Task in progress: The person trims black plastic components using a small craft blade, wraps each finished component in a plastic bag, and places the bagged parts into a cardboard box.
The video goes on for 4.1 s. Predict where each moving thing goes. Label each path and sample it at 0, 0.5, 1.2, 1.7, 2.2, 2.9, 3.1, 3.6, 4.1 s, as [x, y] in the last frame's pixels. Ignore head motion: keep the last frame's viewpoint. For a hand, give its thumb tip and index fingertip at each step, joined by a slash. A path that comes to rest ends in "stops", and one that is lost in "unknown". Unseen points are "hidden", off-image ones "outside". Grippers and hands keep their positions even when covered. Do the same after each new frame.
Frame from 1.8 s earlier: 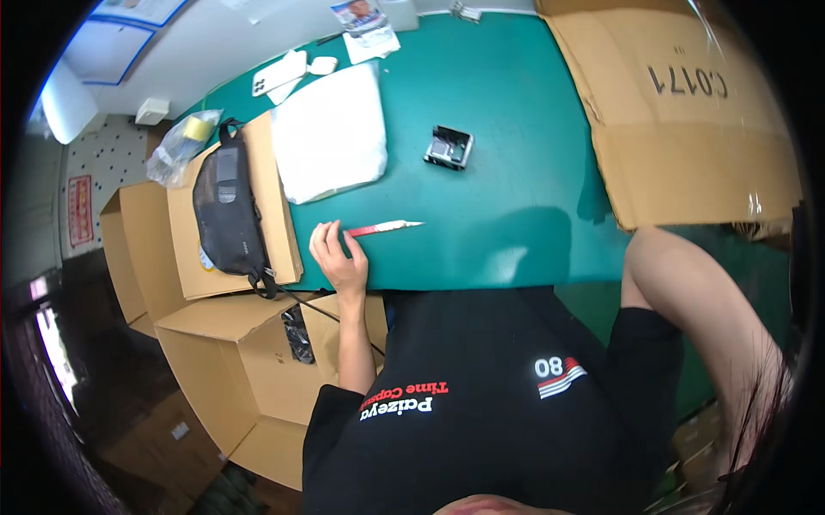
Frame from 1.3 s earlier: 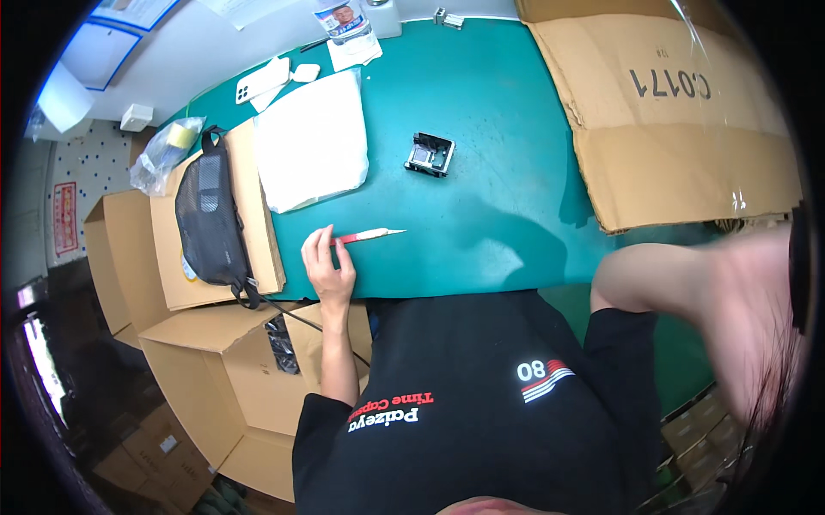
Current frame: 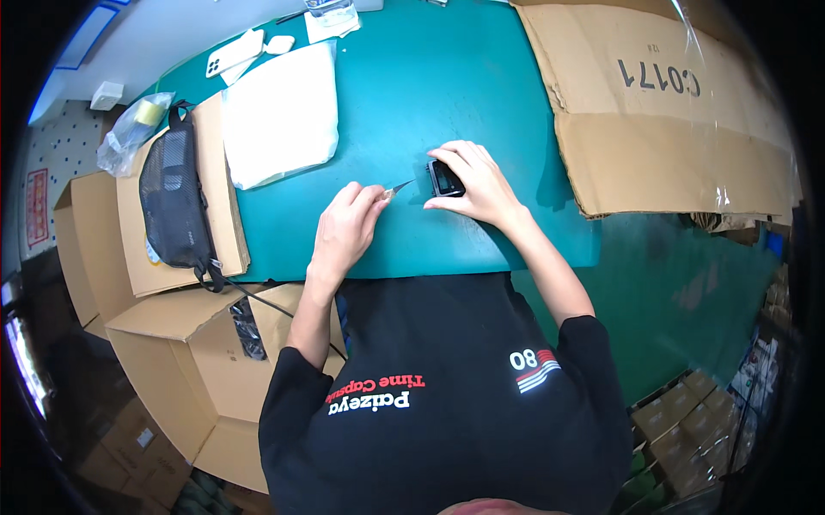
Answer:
red-handled craft blade: [388, 194] [415, 200] [419, 205] [423, 196] [423, 198] [418, 204] [418, 192] [417, 173] [403, 159]
left hand: [382, 201]/[381, 191] [408, 201]/[410, 189] [413, 208]/[412, 196] [418, 199]/[412, 192] [416, 204]/[414, 196] [413, 208]/[412, 199] [413, 198]/[410, 191] [413, 180]/[408, 174] [402, 165]/[395, 162]

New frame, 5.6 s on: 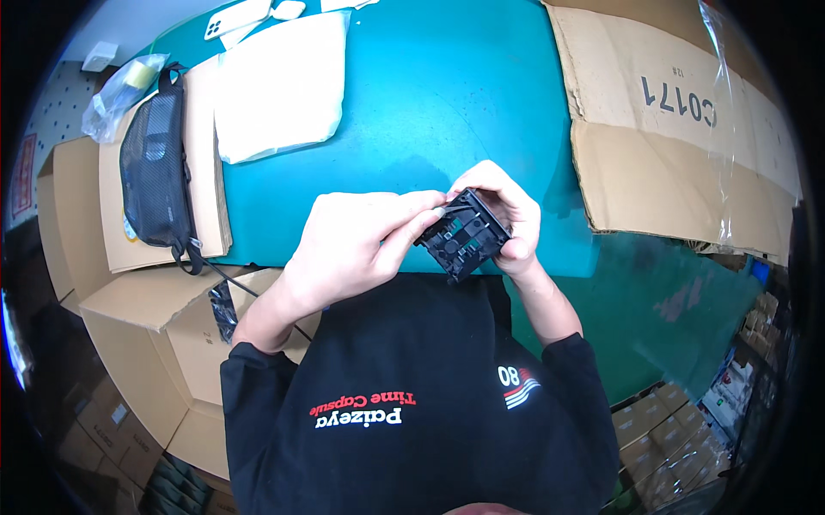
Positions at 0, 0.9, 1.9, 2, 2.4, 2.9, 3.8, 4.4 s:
red-handled craft blade: [441, 211] [451, 227] [449, 230] [444, 225] [421, 208] [436, 225] [436, 234] [442, 232]
black plastic component: [464, 234] [480, 221] [478, 223] [479, 223] [489, 204] [474, 204] [464, 213] [469, 214]
left hand: [419, 213]/[435, 197] [429, 238]/[425, 227] [423, 242]/[415, 236] [419, 239]/[411, 231] [407, 222]/[416, 186] [428, 232]/[438, 199] [428, 239]/[425, 217] [435, 237]/[430, 214]
right hand: [517, 262]/[454, 182] [463, 300]/[500, 194] [449, 291]/[482, 199] [450, 291]/[480, 198] [498, 260]/[506, 161] [536, 154]/[458, 158] [514, 146]/[441, 169] [518, 145]/[444, 169]

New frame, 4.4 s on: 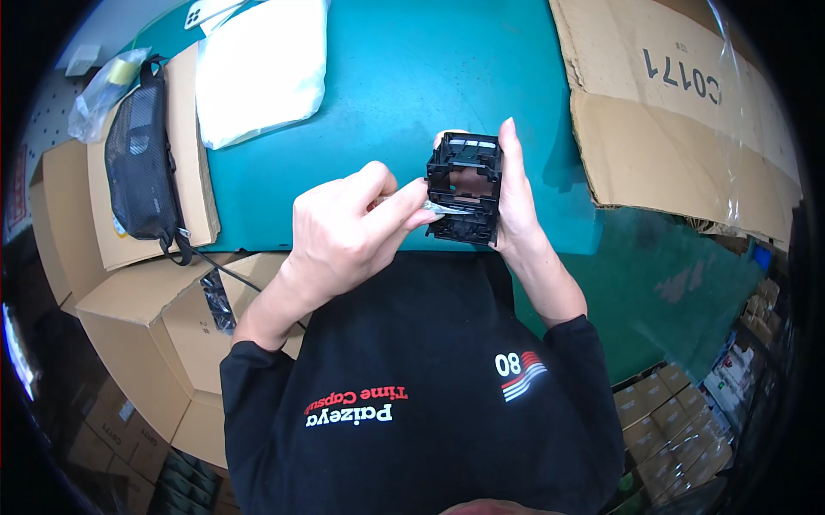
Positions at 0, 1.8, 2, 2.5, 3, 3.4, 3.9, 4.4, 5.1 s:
red-handled craft blade: [433, 207] [386, 262] [400, 269] [391, 272] [383, 270] [369, 258] [369, 250] [360, 267] [313, 161]
black plastic component: [464, 188] [476, 239] [474, 242] [472, 231] [462, 223] [439, 199] [428, 190] [421, 175] [456, 173]
left hand: [426, 213]/[420, 188] [411, 262]/[441, 217] [410, 266]/[457, 224] [414, 261]/[444, 216] [411, 251]/[426, 215] [428, 244]/[405, 183] [423, 232]/[414, 178] [413, 224]/[413, 212] [328, 166]/[308, 147]
right hand: [515, 114]/[436, 141] [451, 300]/[546, 153] [452, 302]/[526, 158] [455, 277]/[505, 157] [465, 250]/[477, 168] [455, 216]/[453, 148] [425, 223]/[431, 144] [429, 219]/[432, 132] [476, 207]/[457, 119]

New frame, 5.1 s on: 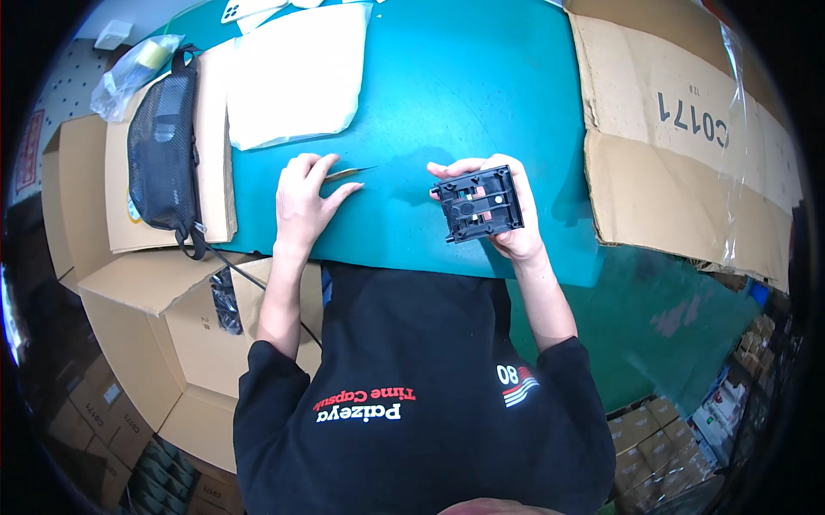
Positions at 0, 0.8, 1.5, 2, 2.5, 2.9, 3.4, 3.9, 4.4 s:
black plastic component: [478, 205] [463, 148] [469, 147] stops
clear plastic bag: hidden hidden [383, 176] [414, 202] [414, 197] [425, 205] [417, 215] [419, 206] [422, 206]
left hand: [352, 182]/[335, 161] [317, 91]/[307, 82] [364, 158]/[364, 154] [372, 190]/[379, 181] [421, 202]/[399, 203] [405, 211]/[378, 214] [407, 215]/[398, 183] [403, 209]/[396, 207] [393, 197]/[390, 183]
right hand: [493, 238]/[483, 154] [451, 174]/[470, 116] [405, 213]/[430, 126] [459, 152]/[442, 168] [407, 240]/[434, 211] [466, 200]/[479, 196] [436, 217]/[442, 213] [436, 208]/[445, 196] [457, 204]/[458, 169]

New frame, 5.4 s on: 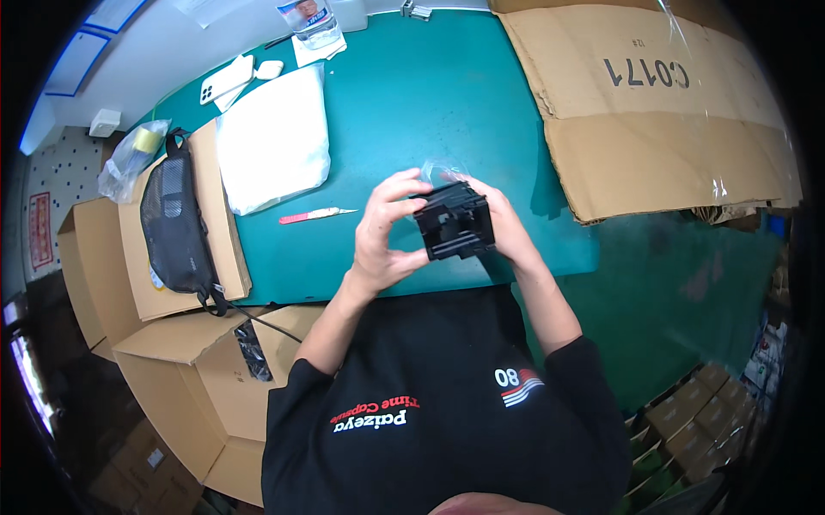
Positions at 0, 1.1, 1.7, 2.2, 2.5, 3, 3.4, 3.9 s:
black plastic component: [454, 221] [417, 193] [433, 196] [444, 182] [423, 198] [420, 221] [422, 223] [436, 222]
clear plastic bag: [443, 176] [418, 184] [434, 189] [444, 195] [424, 198] [420, 221] [420, 222] [438, 220]
left hand: [439, 242]/[424, 203] [419, 224]/[398, 190] [418, 222]/[416, 199] [423, 232]/[415, 209] [389, 203]/[383, 185] [385, 217]/[386, 210] [407, 263]/[392, 219] [430, 247]/[430, 230]
right hand: [460, 189]/[443, 175] [442, 215]/[446, 207] [439, 205]/[456, 200] [459, 187]/[472, 186] [457, 201]/[445, 176] [425, 243]/[424, 209] [443, 224]/[438, 215] [457, 241]/[459, 210]

